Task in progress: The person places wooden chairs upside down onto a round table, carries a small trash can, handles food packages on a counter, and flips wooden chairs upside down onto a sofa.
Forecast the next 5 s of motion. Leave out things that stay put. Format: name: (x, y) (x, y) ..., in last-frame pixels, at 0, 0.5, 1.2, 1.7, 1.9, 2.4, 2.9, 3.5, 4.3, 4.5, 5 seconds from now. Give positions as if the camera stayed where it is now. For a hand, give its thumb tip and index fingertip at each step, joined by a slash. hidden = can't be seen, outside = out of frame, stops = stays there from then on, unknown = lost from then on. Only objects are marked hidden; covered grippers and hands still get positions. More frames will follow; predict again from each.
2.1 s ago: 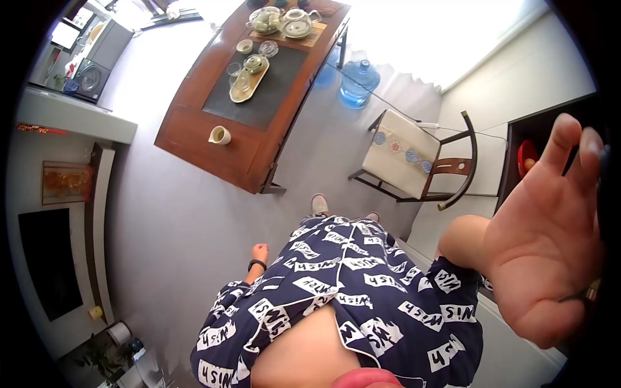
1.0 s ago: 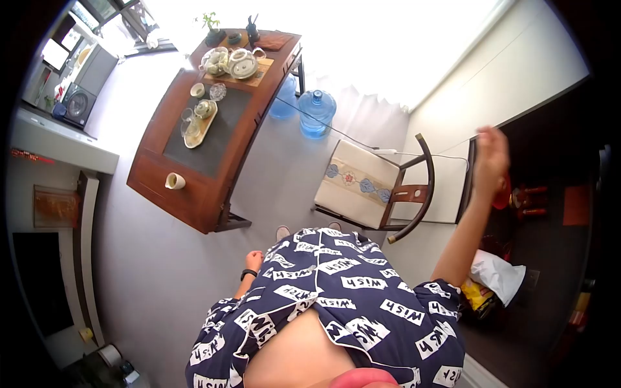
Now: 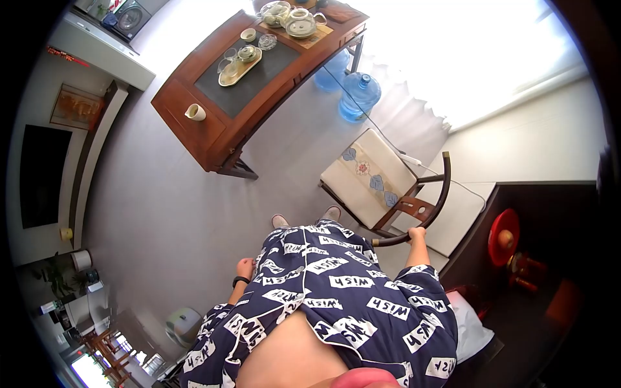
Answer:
wooden chair with curved back and seat cushion: (382, 186) (365, 189) (338, 197) (331, 195) (329, 187) (335, 190) (328, 195) (280, 226) (238, 252) (228, 258) (185, 240)
left hand: (250, 258)/(253, 259) (226, 256)/(230, 256) (220, 251)/(221, 251) (277, 208)/(280, 207) (280, 197)/(284, 200) (282, 203)/(284, 205) (273, 215)/(274, 220) (229, 269)/(233, 274) (213, 311)/(216, 313) (202, 318)/(206, 321) (158, 287)/(161, 288)
right hand: (410, 230)/(418, 230) (383, 224)/(391, 226) (333, 223)/(338, 229) (317, 221)/(315, 223) (318, 216)/(309, 221) (392, 198)/(399, 193) (395, 213)/(402, 214) (337, 230)/(344, 232) (256, 239)/(264, 231) (236, 248)/(243, 241) (176, 225)/(180, 219)

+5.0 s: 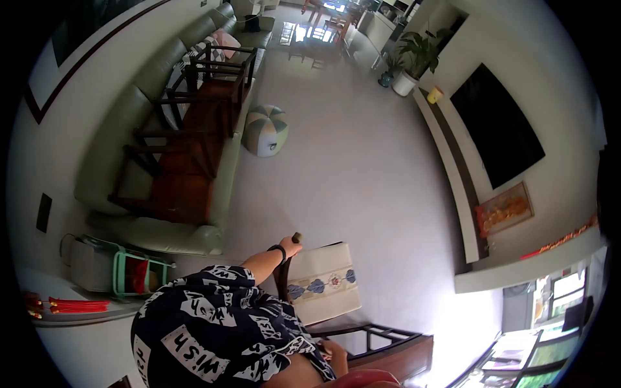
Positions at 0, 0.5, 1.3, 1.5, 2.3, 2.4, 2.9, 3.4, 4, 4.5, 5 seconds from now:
wooden chair with curved back and seat cushion: (315, 286) (321, 224) (361, 133) (362, 121) (353, 69) (351, 65) (330, 53) (304, 34) (287, 25) (281, 26) (274, 21)
left hand: (301, 247)/(298, 248) (299, 189)/(296, 190) (341, 110)/(338, 109) (341, 103)/(338, 102) (334, 59)/(333, 60) (332, 56)/(332, 57) (311, 49)/(310, 50) (285, 34)/(284, 35) (264, 33)/(264, 34) (258, 38)/(257, 39) (277, 28)/(271, 25)
right hand: (322, 345)/(322, 352) (328, 284)/(328, 295) (377, 168)/(381, 173) (380, 150)/(383, 154) (372, 87)/(375, 91) (371, 81)/(374, 85) (355, 61)/(360, 62) (329, 42)/(334, 42) (306, 23)/(311, 25) (289, 24)/(292, 26) (273, 25)/(278, 25)

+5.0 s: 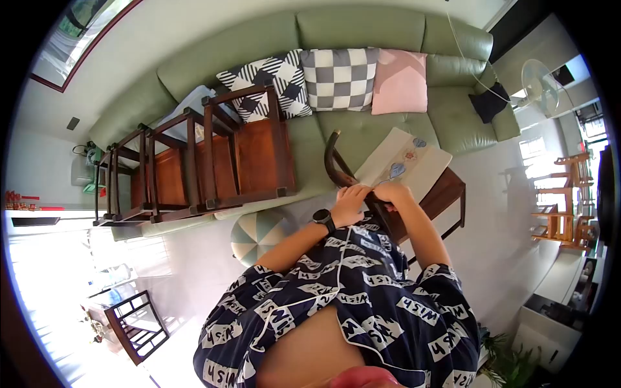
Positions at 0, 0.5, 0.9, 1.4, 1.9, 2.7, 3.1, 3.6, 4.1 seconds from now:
wooden chair with curved back and seat cushion: (400, 184) (410, 184) (403, 184) (399, 172) (397, 169) (403, 164) (408, 151) (391, 121) (376, 102)
left hand: (363, 214)/(371, 189) (368, 190)/(365, 182) (362, 179)/(358, 173) (347, 154)/(335, 137) (397, 211)/(413, 188) (351, 161)/(347, 161) (355, 159)/(353, 156) (339, 172)/(337, 170) (343, 173)/(336, 169)
right hand: (379, 192)/(385, 206) (390, 168)/(390, 172) (438, 187)/(439, 192) (429, 155)/(427, 161) (429, 153)/(433, 157) (465, 204)/(466, 212) (491, 160)/(491, 169) (475, 78)/(480, 88) (404, 19)/(412, 27)

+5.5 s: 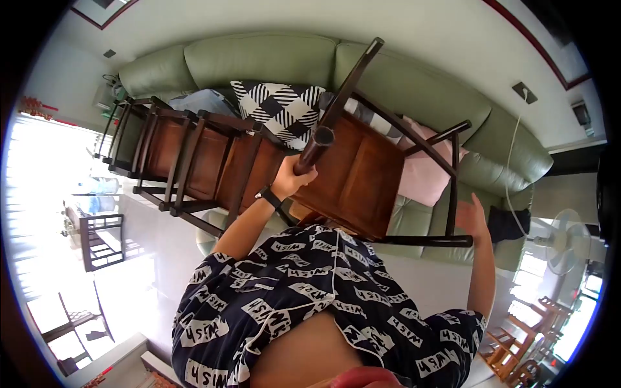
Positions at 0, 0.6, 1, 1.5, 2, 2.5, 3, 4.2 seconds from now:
wooden chair with curved back and seat cushion: (354, 179) (346, 182) (342, 177) (348, 173) (346, 167) stops
left hand: (315, 173)/(311, 173) (277, 201)/(276, 202) (268, 211)/(268, 211) (274, 191)/(269, 182) (268, 316)/(270, 317) (250, 333)/(251, 330) (255, 366)/(256, 365) (120, 315)/(121, 314)
right hand: (473, 195)/(460, 200) (454, 191)/(451, 203) (442, 182)/(440, 195) (443, 160)/(434, 167) (422, 237)/(420, 241) (303, 250)/(303, 252) (257, 275)/(260, 275) (157, 263)/(161, 261)

